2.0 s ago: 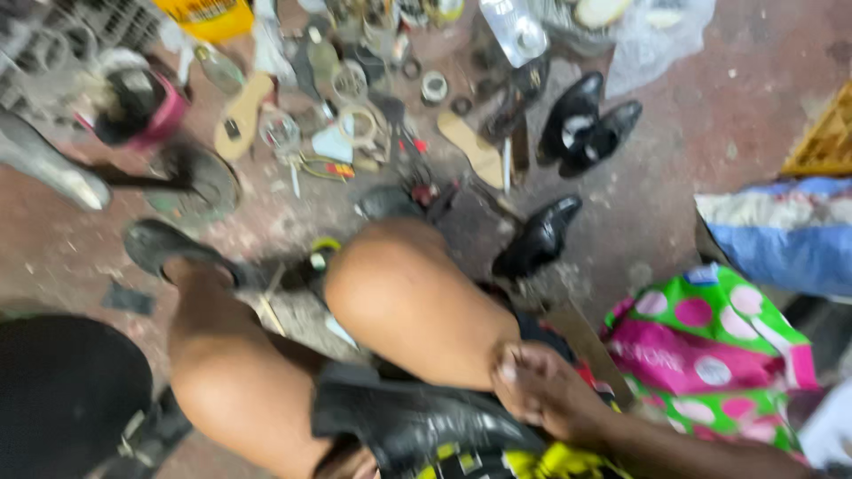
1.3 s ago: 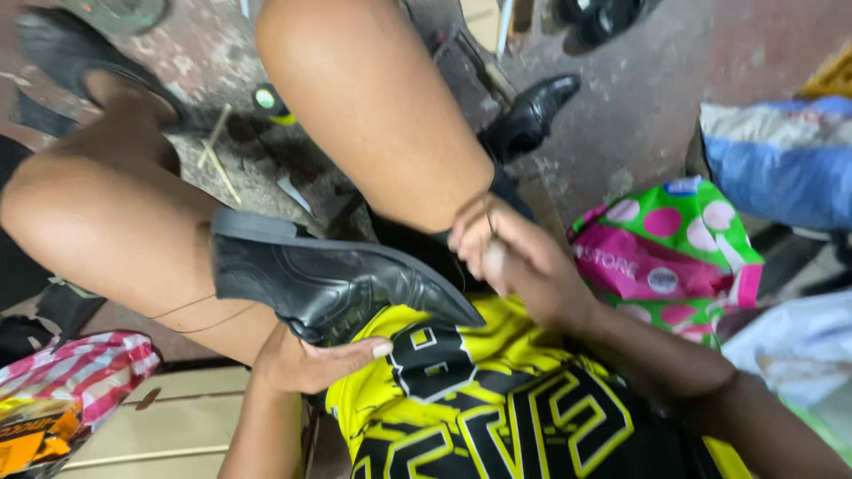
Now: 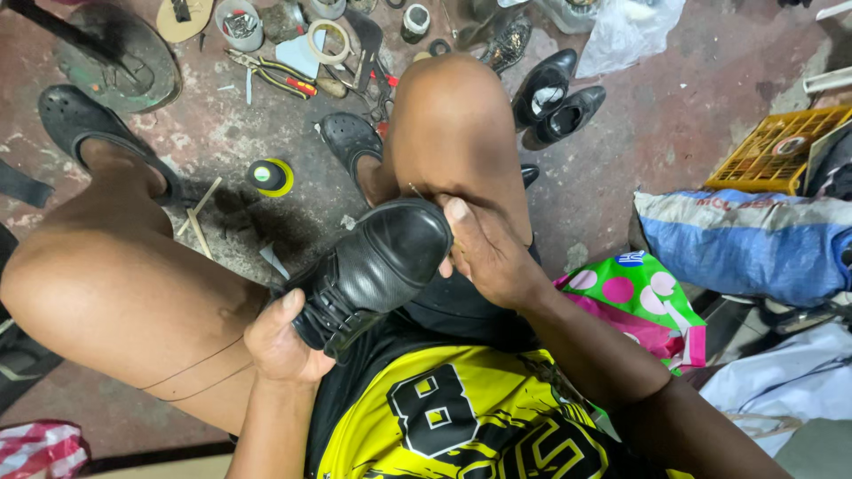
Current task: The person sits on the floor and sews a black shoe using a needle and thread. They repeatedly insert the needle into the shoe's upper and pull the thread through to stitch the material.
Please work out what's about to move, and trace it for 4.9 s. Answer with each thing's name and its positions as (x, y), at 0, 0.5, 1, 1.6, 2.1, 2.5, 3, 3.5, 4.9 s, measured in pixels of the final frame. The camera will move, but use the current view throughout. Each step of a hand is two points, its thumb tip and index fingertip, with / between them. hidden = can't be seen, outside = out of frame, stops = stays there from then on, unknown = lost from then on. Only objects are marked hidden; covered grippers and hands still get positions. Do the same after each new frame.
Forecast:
black leather lace-up shoe: (362, 273) (333, 247) (334, 278) (336, 309) (333, 293) (319, 285) (328, 309) (328, 321) (331, 340)
stitching awl needle: (446, 237) (470, 233) (460, 257) (416, 308) (373, 359) (377, 343) (437, 322) hidden hidden
black sewing thread: (197, 369) (189, 410) (200, 382) (210, 369) (209, 349) (201, 350) (185, 336) (184, 321) (188, 341)
left hand: (290, 292)/(344, 252) (277, 265)/(321, 234) (328, 338)/(327, 259) (327, 297)/(313, 229) (338, 318)/(323, 244) (347, 337)/(331, 258) (413, 348)/(401, 317) (412, 352)/(405, 322) (372, 333)/(430, 345)
right hand: (459, 202)/(420, 209) (466, 194)/(435, 182) (422, 286)/(413, 244) (496, 281)/(476, 260) (427, 352)/(387, 344) (436, 352)/(389, 333) (489, 334)/(445, 312) (483, 335)/(432, 313) (460, 341)/(443, 309)

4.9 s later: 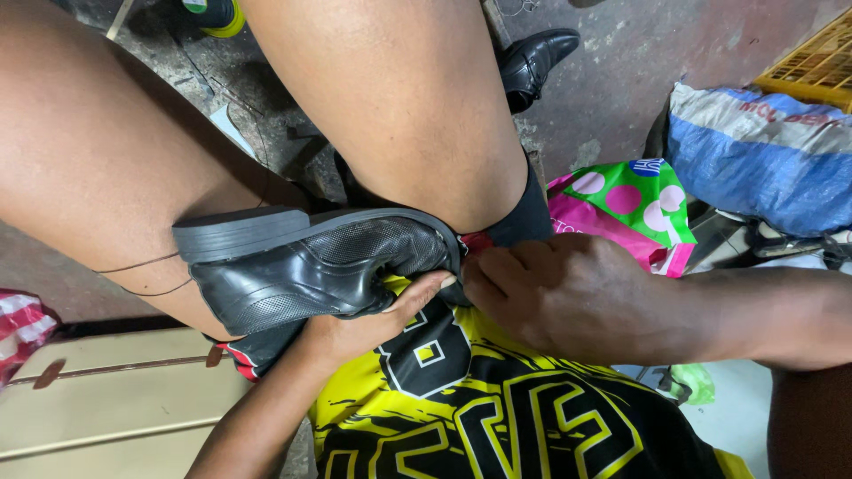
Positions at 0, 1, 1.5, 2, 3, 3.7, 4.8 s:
black leather lace-up shoe: (324, 266) (359, 225) (386, 218) (360, 236) (341, 247) (330, 246) (313, 259)
black sewing thread: (140, 265) (186, 251) (182, 266) (159, 277) (142, 274) (134, 269) (140, 273)
left hand: (373, 261)/(438, 278) (138, 346)/(142, 357) (282, 327)/(259, 321) (326, 286)/(325, 268) (367, 285)/(375, 262) (364, 282)/(375, 252) (278, 305)/(280, 270)
right hand: (501, 303)/(484, 264) (527, 266)/(505, 251) (545, 252)/(519, 248) (527, 258)/(505, 255) (521, 320)/(492, 252) (511, 297)/(489, 257) (530, 237)/(601, 228)

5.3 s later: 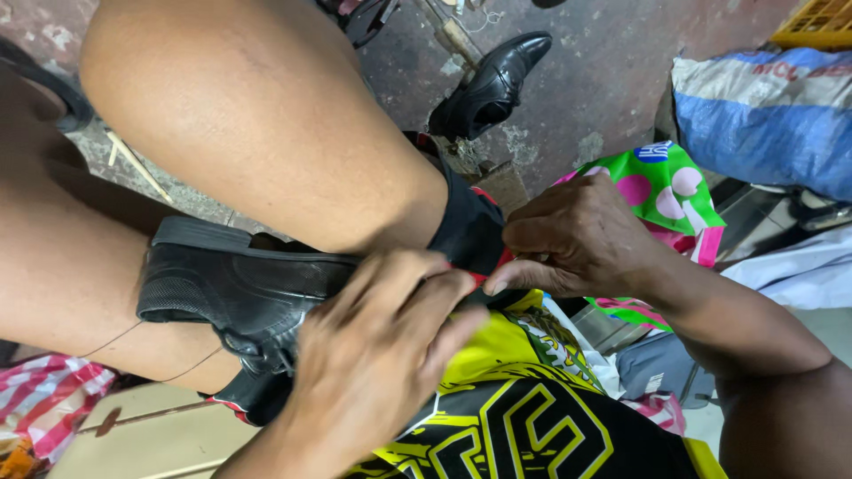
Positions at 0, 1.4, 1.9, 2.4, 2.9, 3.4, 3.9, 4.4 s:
black leather lace-up shoe: (273, 293) (275, 304) (268, 303) (242, 299) (257, 302) (272, 306) (276, 291) (290, 310)
black sewing thread: (117, 339) (117, 344) (116, 340) (121, 341) (125, 342) (129, 343) (119, 336) (102, 359)
left hand: (461, 317)/(444, 289) (446, 378)/(412, 222) (442, 373)/(410, 213) (407, 343)/(356, 234) (377, 314)/(358, 218) (455, 362)/(388, 209) (464, 336)/(402, 182) (221, 379)/(189, 362)
right hand: (493, 301)/(545, 257) (455, 298)/(441, 280) (678, 41)/(666, 18) (471, 340)/(464, 328) (385, 339)/(371, 329) (752, 3)/outside (502, 302)/(467, 261) (466, 327)/(440, 262)

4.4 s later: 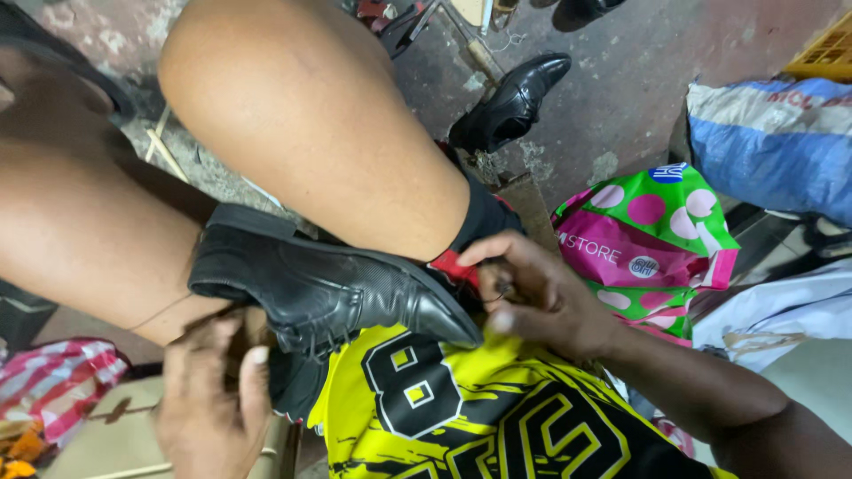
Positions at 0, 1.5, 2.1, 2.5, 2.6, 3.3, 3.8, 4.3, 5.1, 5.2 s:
black leather lace-up shoe: (330, 289) (343, 285) (328, 287) (329, 292) (332, 290) (342, 304) (328, 294) (330, 280) (333, 289) (334, 292)
stitching awl needle: (501, 285) (496, 296) (491, 292) (532, 219) (517, 214) (483, 215) (498, 236) (493, 280) (392, 358) (379, 373)
black sewing thread: (162, 313) (183, 295) (174, 293) (171, 284) (171, 283) (170, 304) (163, 296) (174, 318) (200, 318) (202, 318)
left hand: (260, 346)/(236, 326) (311, 317)/(328, 294) (318, 324)/(313, 305) (301, 346)/(312, 303) (312, 339)/(311, 289) (291, 352)/(275, 357) (323, 415)/(327, 301) (351, 380)/(336, 275) (343, 374)/(330, 267) (344, 376)/(328, 267)
right hand: (492, 321)/(471, 260) (465, 345)/(450, 274) (489, 326)/(477, 291) (522, 236)/(525, 253) (511, 235)/(508, 252) (460, 231)/(473, 254) (470, 281)/(475, 270) (499, 362)/(443, 273) (455, 346)/(410, 335) (434, 358)/(387, 354)

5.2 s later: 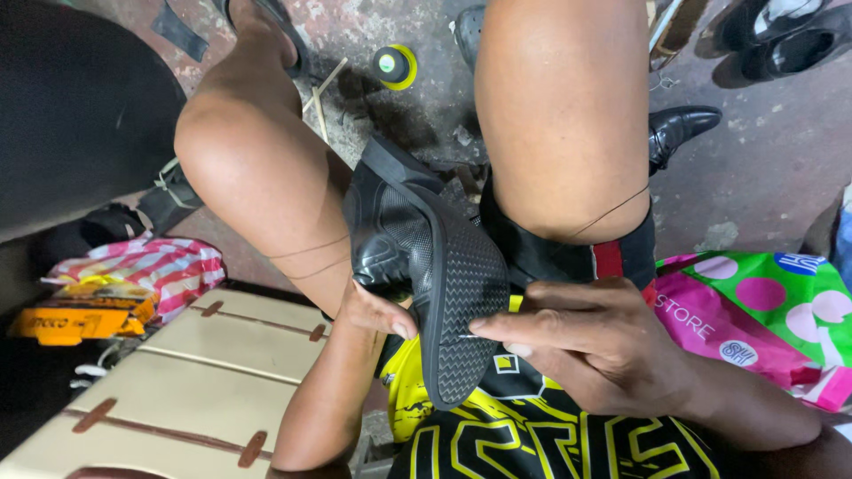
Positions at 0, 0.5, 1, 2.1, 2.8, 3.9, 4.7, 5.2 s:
black leather lace-up shoe: (423, 259) (417, 254) (414, 247) (411, 243) (411, 236) (454, 245) (432, 247) (430, 243)
stitching awl needle: (470, 335) (454, 330) (496, 304) (524, 282) hidden hidden (557, 286) (555, 287)
black sewing thread: (310, 249) (303, 247) (295, 250) (287, 237) (290, 233) (299, 251) (282, 244) (278, 241)
left hand: (413, 337)/(422, 236) (418, 339)/(420, 236) (464, 333)/(459, 260) (502, 301)/(486, 268) (500, 296)/(481, 264) (353, 300)/(341, 293) (353, 306)/(355, 286) (360, 277)/(366, 276)
right hand: (521, 338)/(486, 319) (505, 343)/(468, 321) (549, 326)/(508, 297) (567, 323)/(536, 277) (539, 320)/(531, 275) (593, 288)/(577, 284) (588, 293)/(564, 283) (589, 292)/(566, 282)

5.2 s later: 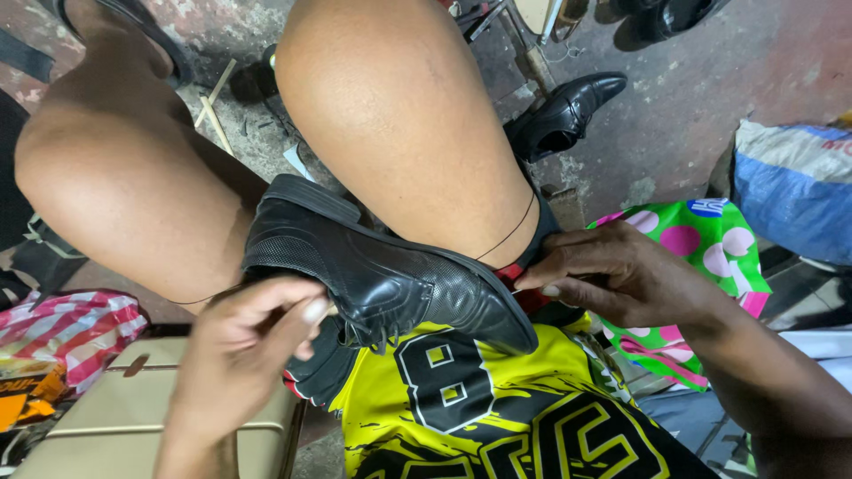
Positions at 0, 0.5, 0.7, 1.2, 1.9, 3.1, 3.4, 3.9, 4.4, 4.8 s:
black leather lace-up shoe: (379, 273) (376, 276) (374, 274) (363, 266) (370, 269) (360, 280) (371, 270) (384, 264) (378, 266) (379, 273)
stitching awl needle: (516, 291) (508, 291) (502, 291) (483, 291) hidden hidden hidden hidden (526, 325) (596, 315)
black sewing thread: (206, 298) (203, 297) (207, 294) (208, 289) (212, 275) (242, 273) (253, 280) (269, 280) (258, 285) (493, 324)
left hand: (310, 317)/(318, 314) (386, 316)/(395, 286) (389, 309)/(396, 285) (392, 308)/(403, 275) (370, 308)/(377, 270) (303, 374)/(306, 346) (532, 323)/(522, 293) (518, 292)/(515, 277) (455, 317)/(469, 294) (463, 339)/(495, 286)
right hand: (550, 292)/(526, 285) (560, 324)/(524, 287) (545, 359)/(520, 284) (511, 363)/(496, 281) (527, 307)/(522, 289) (553, 307)/(616, 271) (551, 315)/(612, 274) (543, 296)/(599, 265) (504, 324)/(499, 311) (571, 341)/(571, 344)

